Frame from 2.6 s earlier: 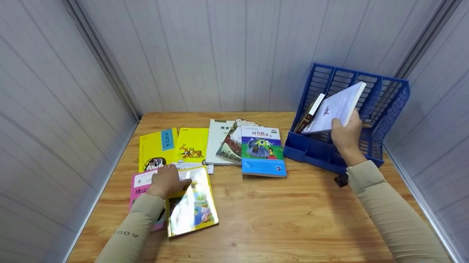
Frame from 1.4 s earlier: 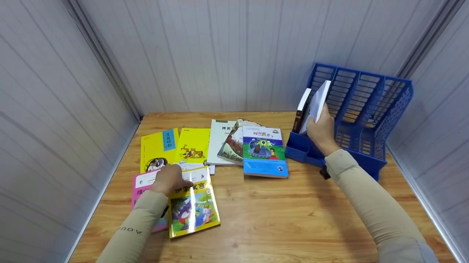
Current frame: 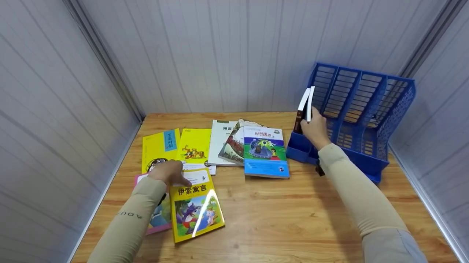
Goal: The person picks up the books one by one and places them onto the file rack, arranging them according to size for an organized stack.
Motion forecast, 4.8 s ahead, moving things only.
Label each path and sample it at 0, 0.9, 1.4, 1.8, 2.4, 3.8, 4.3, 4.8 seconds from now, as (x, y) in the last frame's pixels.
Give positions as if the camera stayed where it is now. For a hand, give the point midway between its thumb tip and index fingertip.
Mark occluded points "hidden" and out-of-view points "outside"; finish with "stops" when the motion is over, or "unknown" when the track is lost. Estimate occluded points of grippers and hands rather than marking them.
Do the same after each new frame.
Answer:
yellow Aesop's Fables book: (196, 204) (195, 202) (195, 202) (196, 201) (202, 197) (234, 163) (245, 154) (255, 150)
left hand: (185, 179) (189, 176) (189, 176) (191, 175) (195, 171) (215, 147) (224, 141) (233, 140)
right hand: (305, 111) (301, 112) (303, 110) (306, 111) (304, 118) (271, 137) (261, 146) (257, 155)

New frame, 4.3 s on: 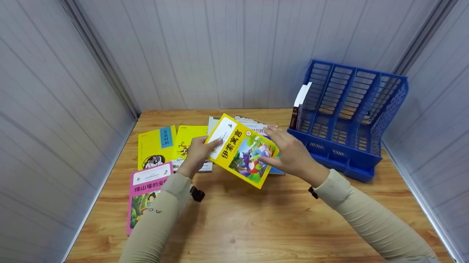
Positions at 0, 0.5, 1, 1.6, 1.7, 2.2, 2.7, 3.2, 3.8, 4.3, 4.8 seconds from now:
yellow Aesop's Fables book: (241, 150) (251, 146) (256, 142) (259, 142) (260, 143) (265, 142) (269, 144) (273, 137) (281, 125) (293, 112) (307, 97)
left hand: (221, 137) (229, 136) (232, 135) (236, 136) (236, 137) (237, 137) (241, 140) (243, 135) (237, 134) (234, 135) (237, 138)
right hand: (258, 143) (253, 152) (253, 159) (254, 157) (255, 155) (258, 151) (263, 145) (267, 140) (278, 129) (293, 117) (313, 108)

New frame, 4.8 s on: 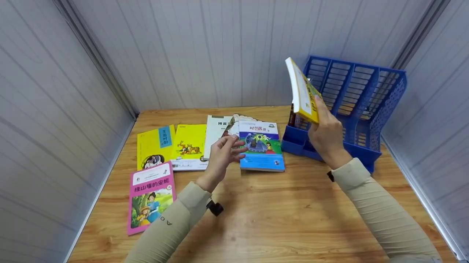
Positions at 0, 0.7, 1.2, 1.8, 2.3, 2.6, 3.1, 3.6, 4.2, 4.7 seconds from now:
yellow Aesop's Fables book: (305, 94) (334, 84) (343, 87) (342, 90) (340, 92) (338, 93) (334, 96) (325, 99) (321, 101) (321, 102)
left hand: (236, 136) (234, 140) (227, 143) (217, 146) (211, 148) (206, 150) (199, 151) (196, 151) (189, 151) (186, 151)
right hand: (312, 104) (332, 100) (336, 99) (334, 99) (332, 99) (330, 101) (325, 106) (319, 108) (314, 110) (313, 116)

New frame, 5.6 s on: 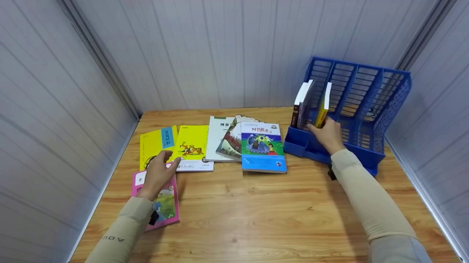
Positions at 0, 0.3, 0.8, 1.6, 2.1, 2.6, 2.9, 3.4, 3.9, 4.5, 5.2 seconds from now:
yellow Aesop's Fables book: (323, 107) (328, 108) (333, 115) (335, 117) stops
pink illustrated book: (156, 197) (156, 197) (156, 197) (154, 197) (154, 197) (155, 198) (157, 200) (158, 199) (160, 197) (163, 195) (190, 175)
left hand: (174, 154) (170, 155) (163, 157) (160, 164) (159, 172) (158, 172) (157, 174) (155, 170) (156, 170) (165, 168) (184, 154)
right hand: (311, 122) (315, 123) (323, 126) (327, 131) (330, 135) (328, 137) (324, 139) (315, 143) (306, 146) (294, 152) (285, 153)

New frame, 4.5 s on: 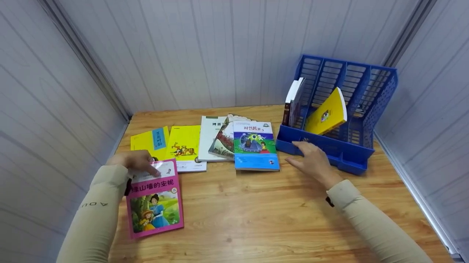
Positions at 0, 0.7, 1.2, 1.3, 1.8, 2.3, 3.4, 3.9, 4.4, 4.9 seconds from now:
pink illustrated book: (155, 197) (183, 176) (201, 162) (205, 160) (219, 152) (228, 148) (252, 146) (259, 147) stops
left hand: (156, 169) (176, 155) (188, 145) (190, 144) (201, 140) (206, 137) (228, 140) (234, 142) (235, 144) (233, 145)
right hand: (287, 150) (277, 151) (271, 151) (270, 151) (265, 152) (257, 157) (247, 161) (249, 157) (252, 157) (255, 154)

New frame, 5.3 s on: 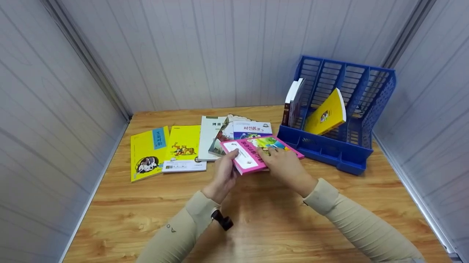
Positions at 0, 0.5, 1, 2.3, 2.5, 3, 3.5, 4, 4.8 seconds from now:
pink illustrated book: (260, 153) (258, 152) (258, 142) (287, 124) (294, 120) (313, 113) (335, 103) (358, 96) (353, 101)
right hand: (259, 157) (261, 155) (268, 147) (287, 138) (293, 134) (309, 127) (332, 120) (353, 111) (347, 117)

